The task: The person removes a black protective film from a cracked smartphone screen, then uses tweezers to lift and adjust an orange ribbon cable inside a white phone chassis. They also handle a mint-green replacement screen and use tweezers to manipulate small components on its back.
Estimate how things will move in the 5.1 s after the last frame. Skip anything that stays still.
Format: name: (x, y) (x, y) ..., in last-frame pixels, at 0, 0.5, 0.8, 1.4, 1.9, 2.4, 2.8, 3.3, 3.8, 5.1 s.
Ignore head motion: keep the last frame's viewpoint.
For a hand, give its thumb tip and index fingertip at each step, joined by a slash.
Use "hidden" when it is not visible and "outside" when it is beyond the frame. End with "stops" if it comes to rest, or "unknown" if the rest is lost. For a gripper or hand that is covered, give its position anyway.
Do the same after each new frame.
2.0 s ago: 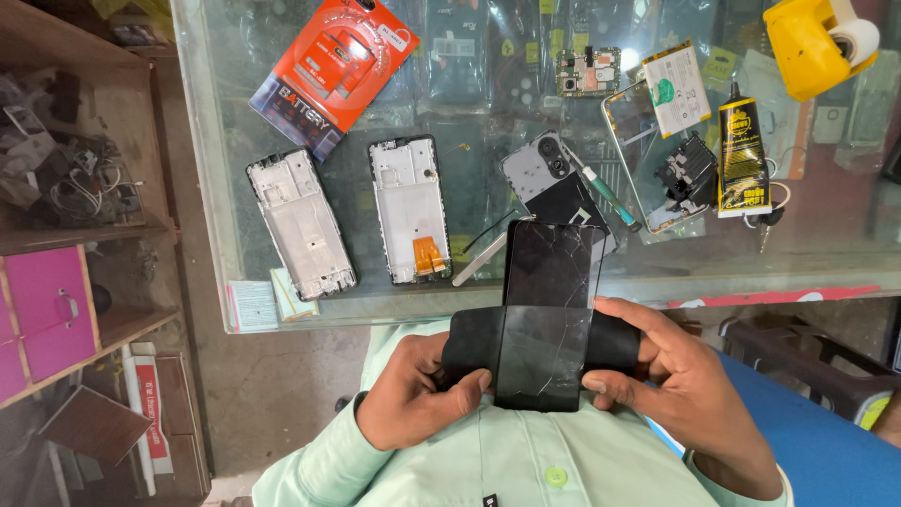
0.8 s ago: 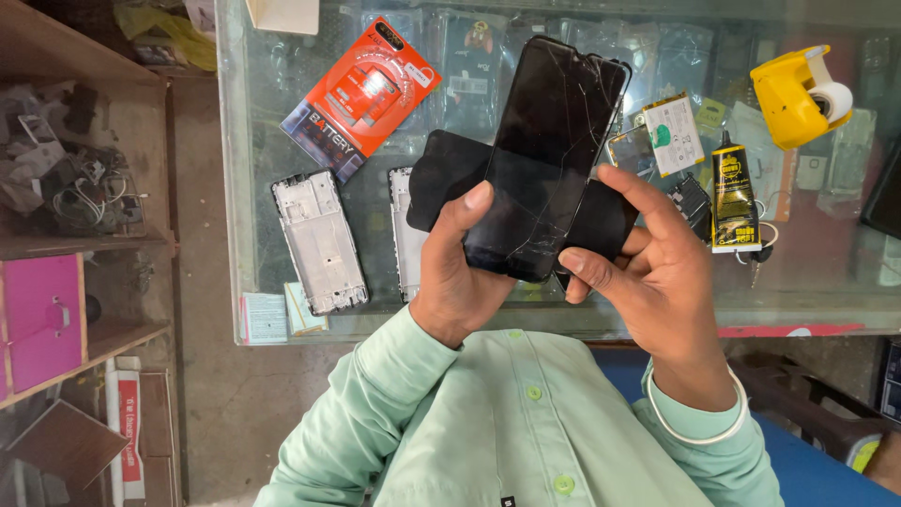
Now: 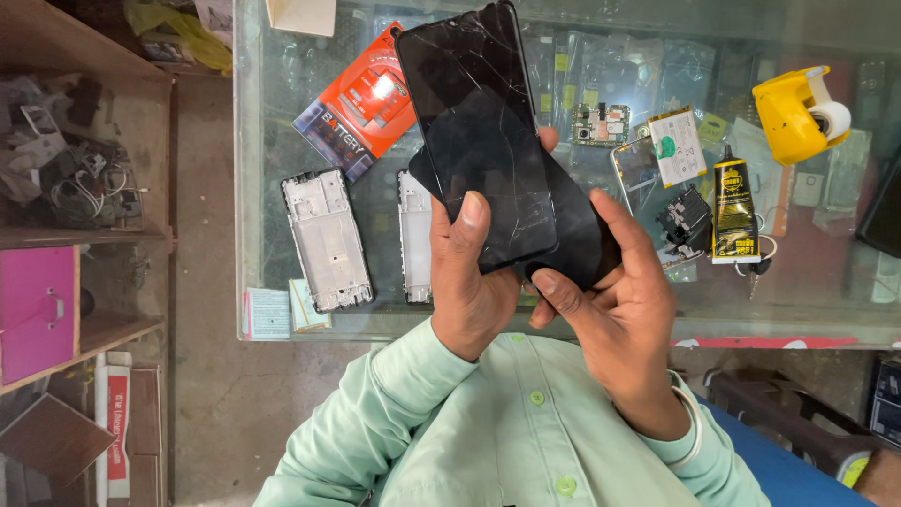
cracked clear screen glass: (476, 138) (458, 129) (477, 132) outside hidden hidden hidden hidden hidden hidden
black film sheet: (515, 197) (489, 206) (503, 203) (630, 14) outside outside (507, 35) stops
phone screen with mint-green back: (474, 138) (455, 129) (428, 135) (386, 125) (345, 133) (374, 158) (413, 164) (442, 173) (368, 131) (688, 148)
left hand: (473, 197)/(487, 131) (483, 212)/(496, 139) (417, 259)/(453, 127) (288, 207)/(390, 108) (247, 230)/(349, 112) (254, 223)/(398, 147) (323, 190)/(438, 146) (343, 187)/(462, 155) (310, 179)/(395, 108) (349, 210)/(307, 188)
right hand: (546, 278)/(593, 194) (522, 297)/(565, 204) (543, 294)/(588, 200) (626, 56)/outside outside (539, 13)/outside (516, 57)/outside outside (496, 268)/(490, 189) (694, 227)/(642, 157)

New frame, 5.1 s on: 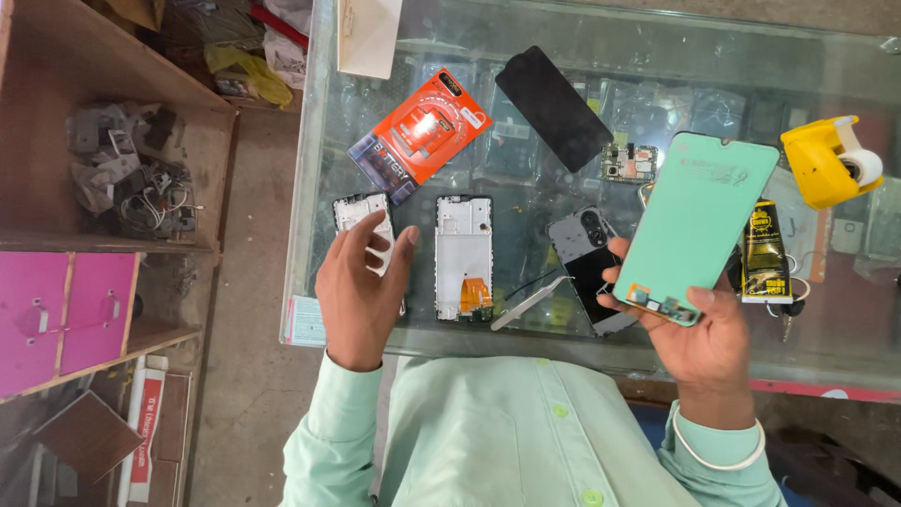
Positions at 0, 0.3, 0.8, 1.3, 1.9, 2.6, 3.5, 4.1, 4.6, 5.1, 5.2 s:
phone screen with mint-green back: (694, 225) (697, 235) (679, 261) (674, 282) (675, 292) (675, 306) (665, 308) (647, 288) (659, 240) (639, 245) (638, 245)
white phone chassis with orange ribbon: (463, 258) (463, 258) (463, 258) (463, 258) (463, 258) (463, 258) (471, 250) (501, 214) (518, 146) stops
small green circuit board with black cable: (481, 314) (481, 314) (481, 314) (481, 314) (481, 314) (481, 314) (493, 309) (528, 314) (551, 280) (567, 282) (565, 284)
left hand: (419, 238)/(389, 217) (444, 256)/(423, 241) (390, 274)/(377, 265) (401, 277)/(392, 282) (435, 304)/(421, 302) (438, 293)/(424, 297) (448, 285)/(455, 273) (447, 272)/(469, 258) (456, 229)/(480, 212) (460, 232)/(483, 214) (461, 235)/(482, 215)
right hand: (693, 289)/(658, 227) (744, 285)/(675, 234) (735, 307)/(662, 265) (676, 328)/(664, 275) (667, 335)/(678, 302) (664, 350)/(677, 317) (657, 351)/(669, 318) (643, 333)/(653, 296) (656, 291)/(664, 254) (638, 296)/(647, 258) (637, 296)/(645, 259)

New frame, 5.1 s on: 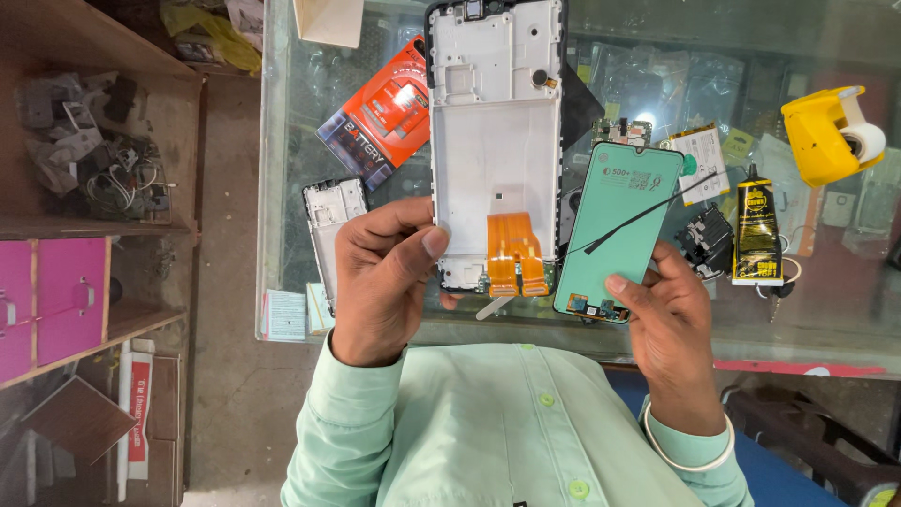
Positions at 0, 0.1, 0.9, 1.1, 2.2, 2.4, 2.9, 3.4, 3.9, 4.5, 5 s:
phone screen with mint-green back: (617, 231) (617, 230) (591, 218) (565, 197) (473, 182) (456, 180) stops
white phone chassis with orange ribbon: (496, 146) (495, 146) (495, 144) (492, 141) (427, 148) (412, 151) (420, 149) (430, 160) (431, 185) (389, 222) (375, 252)
curved metal tweezers: (494, 306) (494, 306) (494, 306) (494, 306) (494, 306) (494, 306) (507, 289) (569, 290) (636, 351) (595, 385) (611, 405)
small green circuit board with black cable: (543, 279) (542, 281) (545, 284) (534, 279) (502, 255) (491, 248) (491, 255) (511, 255) (535, 279) (543, 284) (542, 293)
left hand: (435, 235)/(458, 213) (436, 238)/(457, 215) (433, 238)/(454, 213) (435, 230)/(454, 206) (403, 249)/(400, 147) (392, 235)/(393, 122) (354, 182)/(452, 138) (370, 196)/(469, 148) (370, 245)/(485, 164) (363, 309)/(469, 188) (379, 374)/(463, 192)
right hand: (617, 281)/(626, 243) (616, 281)/(623, 244) (592, 271)/(596, 235) (552, 254)/(550, 221) (507, 246)/(509, 202) (522, 234)/(533, 198) (552, 298)/(541, 271) (570, 293)/(576, 275) (639, 360)/(666, 332) (574, 393)/(616, 377) (584, 402)/(636, 392)

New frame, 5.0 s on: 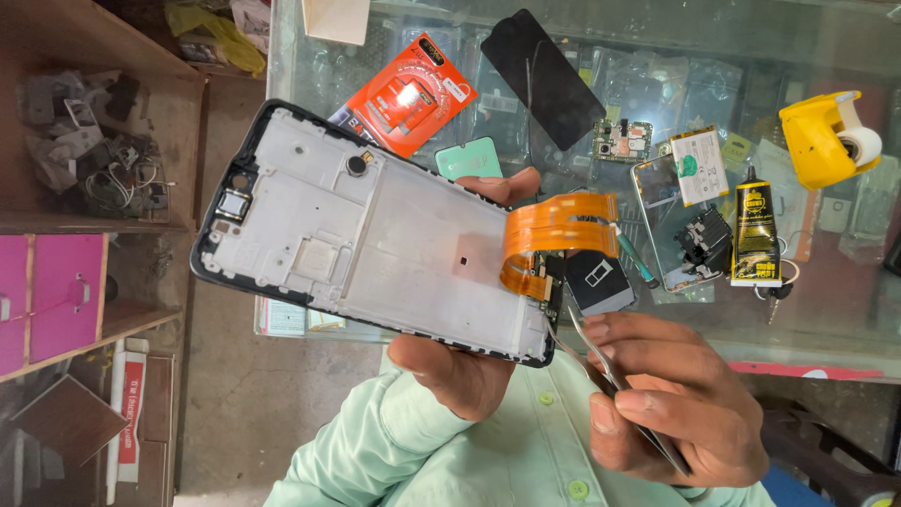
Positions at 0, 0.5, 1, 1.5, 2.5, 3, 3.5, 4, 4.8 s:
white phone chassis with orange ribbon: (387, 237) (381, 257) (374, 264) (442, 205) (456, 206) (462, 204) (480, 209) (487, 214) (513, 223)
curved metal tweezers: (622, 392) (626, 385) (616, 397) (699, 376) (678, 393) (642, 404) (638, 397) (638, 392) (615, 382)
small green circuit board with black cable: (552, 282) (554, 284) (552, 300) (532, 345) (532, 357) (530, 344) (550, 328) (552, 311) (566, 332)
left hand: (392, 355)/(474, 183) (415, 384)/(469, 187) (391, 391)/(455, 191) (369, 266)/(524, 205) (378, 273)/(545, 217) (378, 248)/(528, 209) (402, 235)/(525, 202) (409, 223)/(532, 200) (424, 224)/(555, 223)
right hand: (590, 394)/(644, 383) (593, 394)/(646, 382) (595, 406)/(640, 396) (701, 410)/(716, 361) (642, 384)/(651, 355) (613, 410)/(641, 375) (606, 407)/(636, 382) (609, 394)/(640, 372) (596, 388)/(628, 381)

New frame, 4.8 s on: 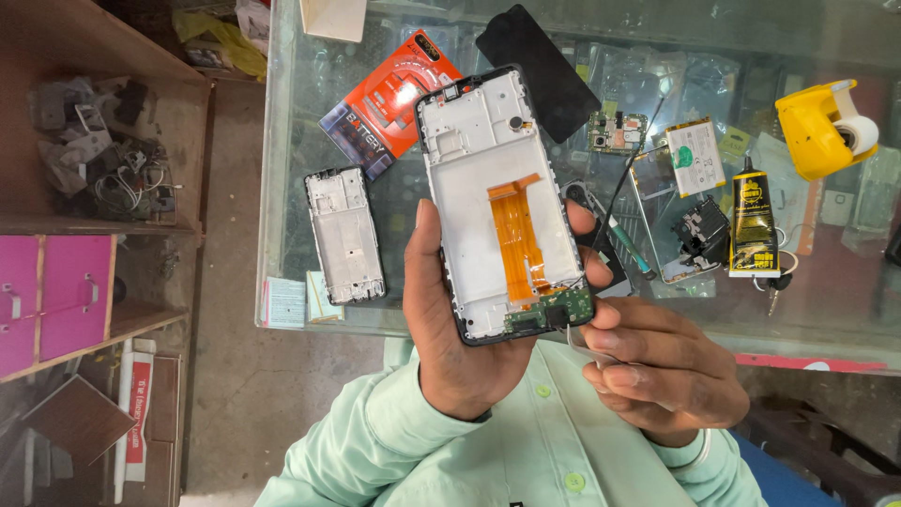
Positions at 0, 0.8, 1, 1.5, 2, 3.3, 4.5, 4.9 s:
white phone chassis with orange ribbon: (500, 204) (485, 200) (483, 201) (475, 202) (453, 200) (371, 196) (414, 197) (420, 198)
curved metal tweezers: (602, 361) (605, 388) (604, 389) (610, 398) (657, 379) (676, 283) (575, 303) (569, 298)
small green circuit board with black cable: (553, 311) (540, 330) (538, 331) (535, 331) (543, 313) (432, 281) (492, 281) (492, 281)
left hand: (413, 207)/(541, 203) (395, 218)/(563, 239) (391, 219)/(558, 235) (385, 225)/(551, 236) (375, 240)/(517, 181) (316, 223)/(406, 175) (379, 244)/(458, 178) (379, 241)/(467, 182)
right hand: (587, 371)/(618, 362) (590, 405)/(615, 384) (589, 407)/(614, 383) (601, 420)/(623, 391) (691, 429)/(674, 359) (671, 286)/(665, 258) (485, 314)/(535, 257) (501, 305)/(523, 269)

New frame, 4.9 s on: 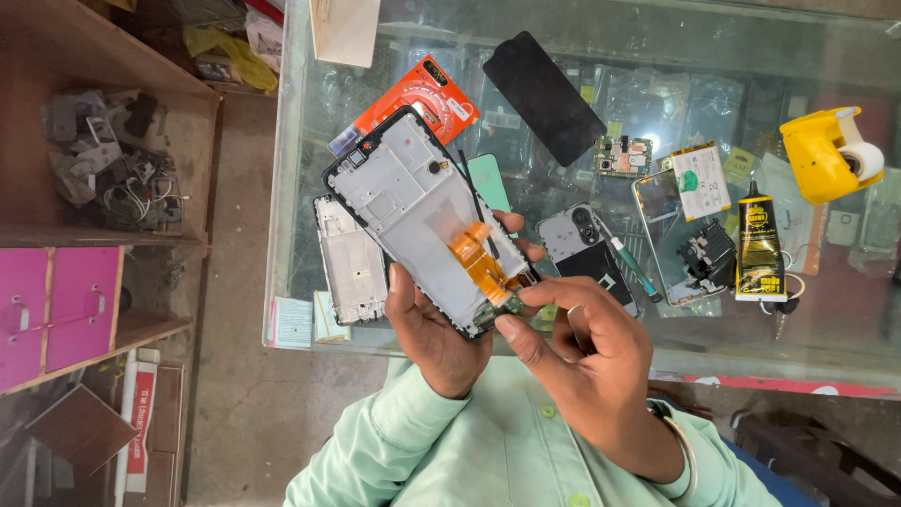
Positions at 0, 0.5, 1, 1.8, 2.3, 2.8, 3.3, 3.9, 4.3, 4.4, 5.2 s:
phone screen with mint-green back: (491, 189) (491, 189) (491, 189) (491, 189) (491, 189) (491, 189) (491, 189) (491, 189) (476, 214) (481, 221) (595, 244)
white phone chassis with orange ribbon: (428, 223) (427, 223) (418, 220) (373, 219) (396, 226) (405, 241) (425, 246) (413, 243) (411, 239) (410, 241) (462, 237)
curved metal tweezers: (577, 327) (610, 306) (636, 311) (730, 278) (652, 272) (525, 320) stops
small green circuit board with black cable: (500, 310) (536, 299) (561, 297) (676, 259) (672, 263) (672, 263) (672, 263) (672, 263) (672, 263) (672, 263) hidden
left hand: (387, 266)/(474, 207) (380, 259)/(454, 203) (368, 255)/(446, 195) (329, 249)/(368, 204) (372, 240)/(376, 203) (402, 243)/(393, 215) (414, 240)/(403, 213) (412, 233)/(378, 203) (405, 231)/(379, 202) (404, 231)/(378, 202) (434, 230)/(424, 197)
right hand: (507, 330)/(530, 294) (558, 305)/(557, 269) (588, 300)/(590, 262) (685, 262)/(701, 247) (633, 294)/(634, 266) (523, 333)/(525, 312) (675, 196)/(714, 176) (463, 257)/(519, 175) (466, 249)/(510, 176) (477, 236)/(504, 194) (600, 247)/(582, 232)

